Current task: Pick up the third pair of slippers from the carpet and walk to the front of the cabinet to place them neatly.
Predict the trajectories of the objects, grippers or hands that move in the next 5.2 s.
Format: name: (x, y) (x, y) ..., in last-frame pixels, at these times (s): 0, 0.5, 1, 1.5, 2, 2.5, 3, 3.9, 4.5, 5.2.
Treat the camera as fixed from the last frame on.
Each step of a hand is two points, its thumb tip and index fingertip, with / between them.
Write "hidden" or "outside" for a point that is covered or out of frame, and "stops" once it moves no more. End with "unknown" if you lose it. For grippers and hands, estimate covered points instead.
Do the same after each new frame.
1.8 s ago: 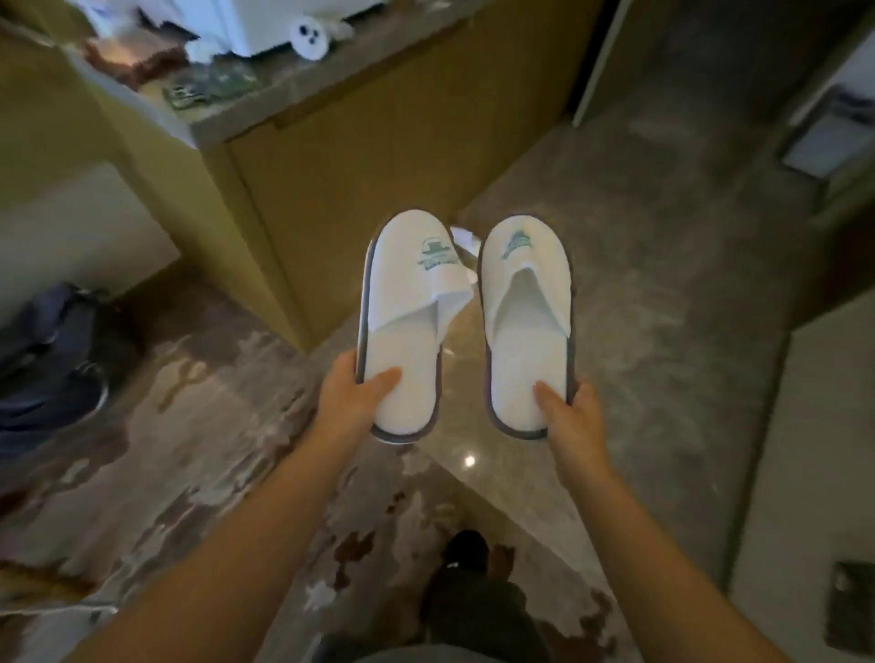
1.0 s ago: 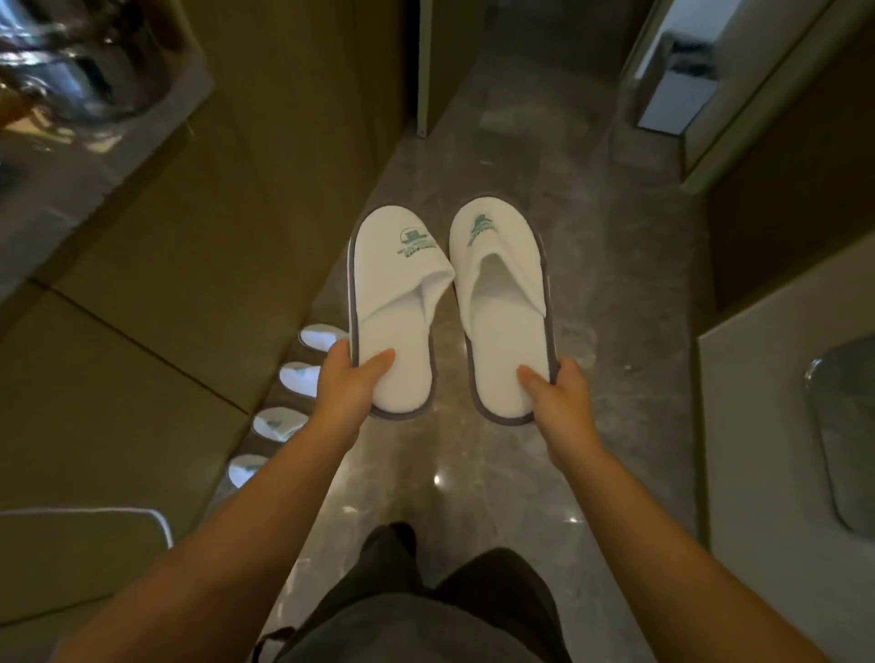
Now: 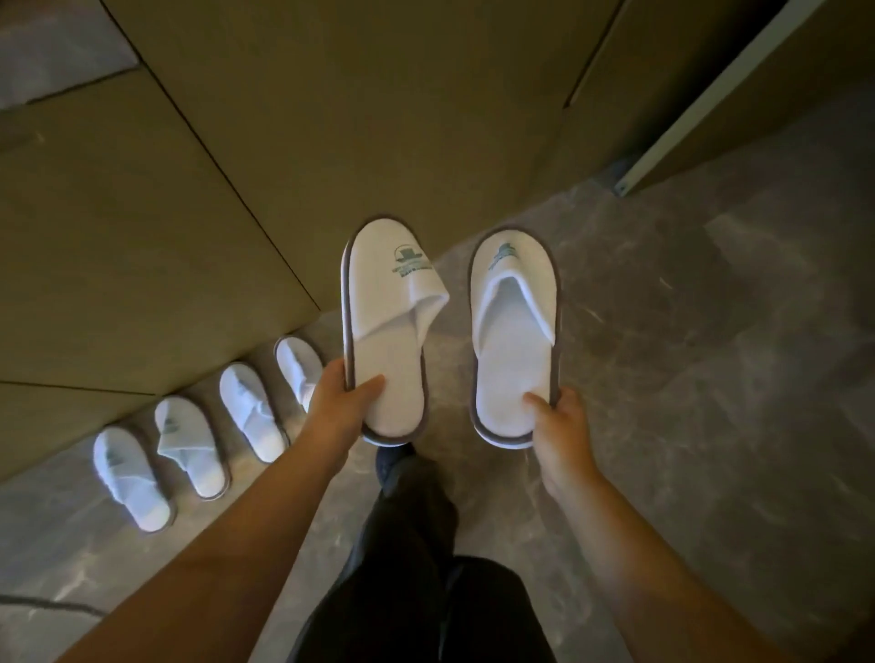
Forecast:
white slipper with grey trim: (388, 329) (418, 312) (422, 324) (424, 320) (378, 351) (371, 349) stops
white slipper with grey trim: (514, 336) (486, 305) (468, 312) (469, 313) (469, 313) (469, 313) (469, 313) (469, 313) (469, 313) (466, 305)
left hand: (381, 373)/(368, 361) (420, 340)/(409, 334) (418, 347)/(410, 341) (421, 346)/(415, 339) (354, 403)/(325, 383) (347, 416)/(323, 390) (355, 412)/(327, 390) (351, 415)/(326, 391) (391, 396)/(371, 366) (399, 393)/(387, 360)
right hand: (522, 396)/(526, 385) (491, 338)/(496, 338) (468, 339)/(476, 337) (431, 341)/(434, 333) (386, 368)/(391, 355) (379, 369)/(387, 354) (366, 398)/(376, 361) (372, 395)/(375, 361) (399, 370)/(408, 345) (449, 346)/(469, 327)

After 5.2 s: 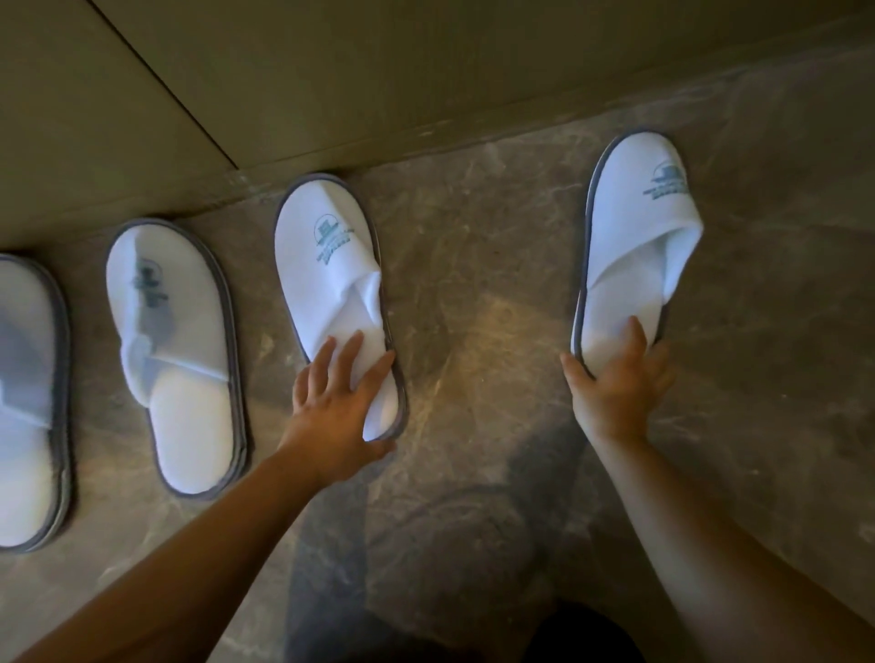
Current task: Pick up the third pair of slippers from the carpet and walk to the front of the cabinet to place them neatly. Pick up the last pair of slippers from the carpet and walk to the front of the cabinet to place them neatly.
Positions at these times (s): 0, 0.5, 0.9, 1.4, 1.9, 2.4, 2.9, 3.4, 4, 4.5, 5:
white slipper with grey trim: (634, 254) (486, 266) (486, 267) (443, 265) (443, 265) (443, 265) hidden hidden hidden hidden hidden
left hand: (396, 443)/(386, 348) (395, 440)/(377, 349) (396, 439)/(376, 348) outside/(63, 509) unknown
right hand: (562, 352)/(631, 313) (474, 386)/(503, 328) (463, 390)/(507, 327) (345, 481)/(406, 375) unknown

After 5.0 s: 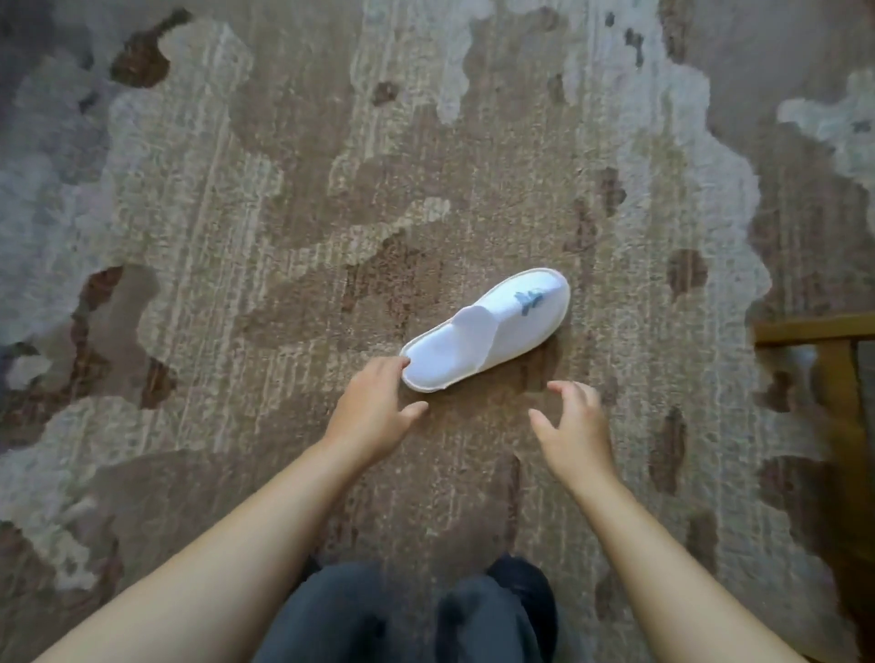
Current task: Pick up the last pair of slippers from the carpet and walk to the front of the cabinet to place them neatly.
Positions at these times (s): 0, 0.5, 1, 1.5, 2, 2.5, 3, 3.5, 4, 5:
white slipper with cream trim: (485, 329) (484, 334) (288, 345) outside outside outside hidden hidden hidden hidden
left hand: (424, 399)/(405, 354) (436, 381)/(416, 364) (249, 392)/(242, 396) outside outside outside unknown
right hand: (533, 407)/(547, 382) (501, 416)/(518, 388) (383, 397)/(385, 381) (64, 443)/(77, 415) outside outside unknown

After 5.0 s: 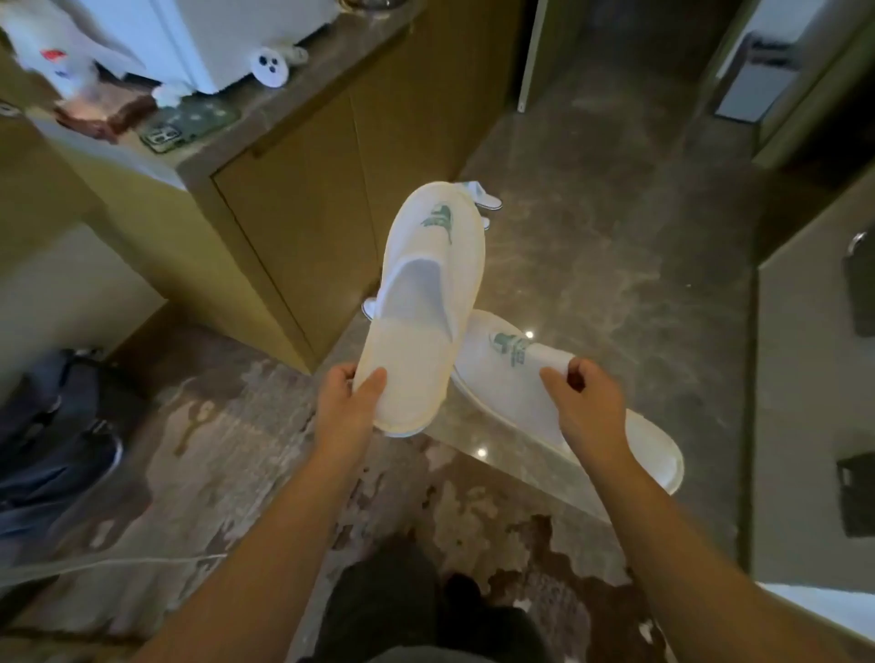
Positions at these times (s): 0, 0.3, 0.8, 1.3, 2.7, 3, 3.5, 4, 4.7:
white slipper with cream trim: (421, 308) (459, 219) (530, 90) (563, 46) (506, 143) (503, 159) stops
white slipper with cream trim: (561, 398) (577, 271) (615, 117) (649, 43) (537, 114) (533, 133) (524, 139) (504, 156) (488, 183)
left hand: (377, 364)/(370, 367) (433, 237)/(425, 238) (511, 79)/(507, 84) (562, 35)/(561, 36) (512, 142)/(510, 140) (511, 158)/(508, 160) (520, 141)/(519, 141) (499, 152)/(497, 153) (501, 203)/(480, 199)
right hand: (547, 362)/(559, 386) (567, 238)/(578, 243) (616, 89)/(622, 91) (644, 23)/(647, 23) (536, 107)/(540, 107) (532, 126)/(536, 124) (525, 128)/(528, 127) (518, 153)/(518, 154) (500, 179)/(500, 179)

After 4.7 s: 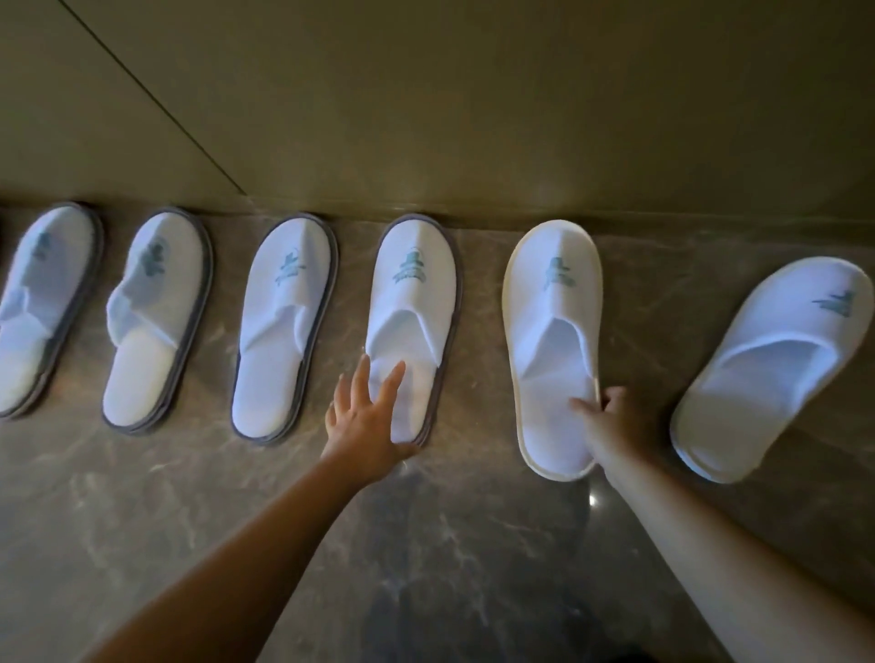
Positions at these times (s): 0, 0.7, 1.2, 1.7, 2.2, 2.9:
white slipper with cream trim: (771, 366) (771, 366) (771, 366) (771, 366) (769, 357) (704, 341)
left hand: (425, 442)/(399, 354) (438, 438)/(417, 358) (439, 442)/(419, 361) (489, 434)/(460, 358) (553, 472)/(569, 383) (559, 479)/(568, 384)
right hand: (566, 396)/(595, 391) (507, 441)/(570, 368) (512, 436)/(558, 374) (559, 416)/(624, 376) (655, 408)/(759, 392) (669, 449)/(706, 390)

